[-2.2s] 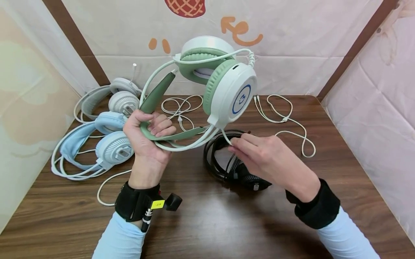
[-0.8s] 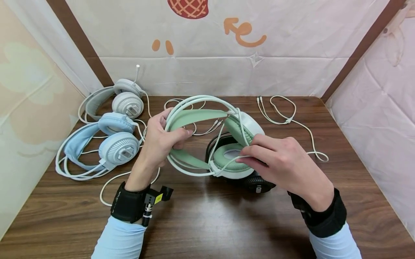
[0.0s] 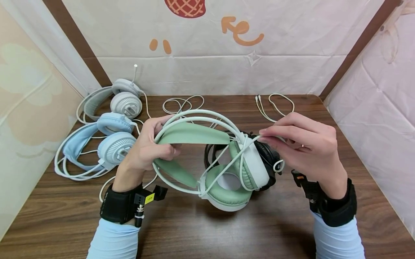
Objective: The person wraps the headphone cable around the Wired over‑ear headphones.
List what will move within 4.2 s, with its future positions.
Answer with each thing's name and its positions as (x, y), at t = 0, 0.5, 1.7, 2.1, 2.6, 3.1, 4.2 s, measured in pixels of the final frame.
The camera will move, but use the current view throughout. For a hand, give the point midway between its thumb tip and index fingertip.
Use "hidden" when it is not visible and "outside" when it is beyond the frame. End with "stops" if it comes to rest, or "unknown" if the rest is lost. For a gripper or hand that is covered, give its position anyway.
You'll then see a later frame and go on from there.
green and white headphones: (220, 162) (218, 167) (191, 98) (190, 92) (194, 105) (210, 125) (214, 153)
left hand: (172, 140) (165, 141) (121, 121) (123, 122) (132, 122) (152, 123) (170, 139)
right hand: (254, 137) (258, 126) (229, 140) (210, 161) (211, 165) (215, 168) (224, 172)

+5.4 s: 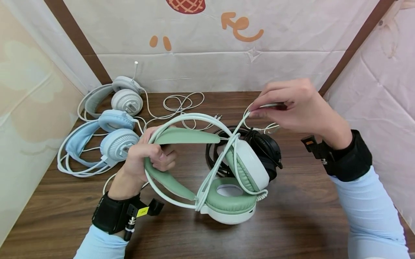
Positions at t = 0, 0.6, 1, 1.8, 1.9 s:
green and white headphones: (214, 171) (214, 174) (214, 173) (212, 115) (206, 104)
left hand: (160, 152) (162, 153) (161, 153) (137, 128) (134, 126)
right hand: (244, 114) (256, 103) (263, 94) (255, 108) (253, 113)

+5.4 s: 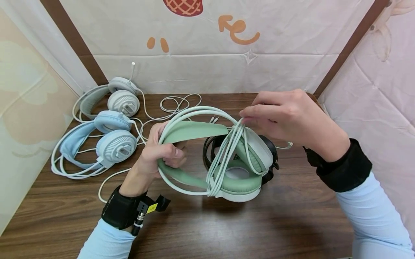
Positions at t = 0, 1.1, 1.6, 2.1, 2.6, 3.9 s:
green and white headphones: (222, 157) (222, 161) (224, 139) (200, 110) (204, 111) (209, 143)
left hand: (176, 144) (163, 150) (141, 142) (120, 130) (129, 128) (164, 134)
right hand: (237, 120) (265, 89) (258, 106) (253, 119) (230, 153) (218, 147)

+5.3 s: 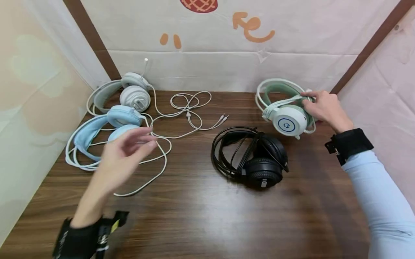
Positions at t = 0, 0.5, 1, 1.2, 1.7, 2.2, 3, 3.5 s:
black headphones: (252, 157) (252, 157) (257, 137) (261, 130) (269, 133) stops
light blue headphones: (104, 135) (104, 135) (114, 136) (115, 135) (118, 140) (158, 136) (200, 145) (206, 133)
left hand: (147, 136) (73, 144) (79, 155) (81, 150) (77, 139) (117, 125) (150, 120) (159, 112)

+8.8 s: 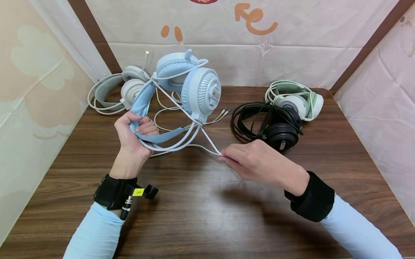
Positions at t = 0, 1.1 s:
light blue headphones: (178, 99) (191, 120)
left hand: (132, 121) (142, 118)
right hand: (214, 161) (229, 135)

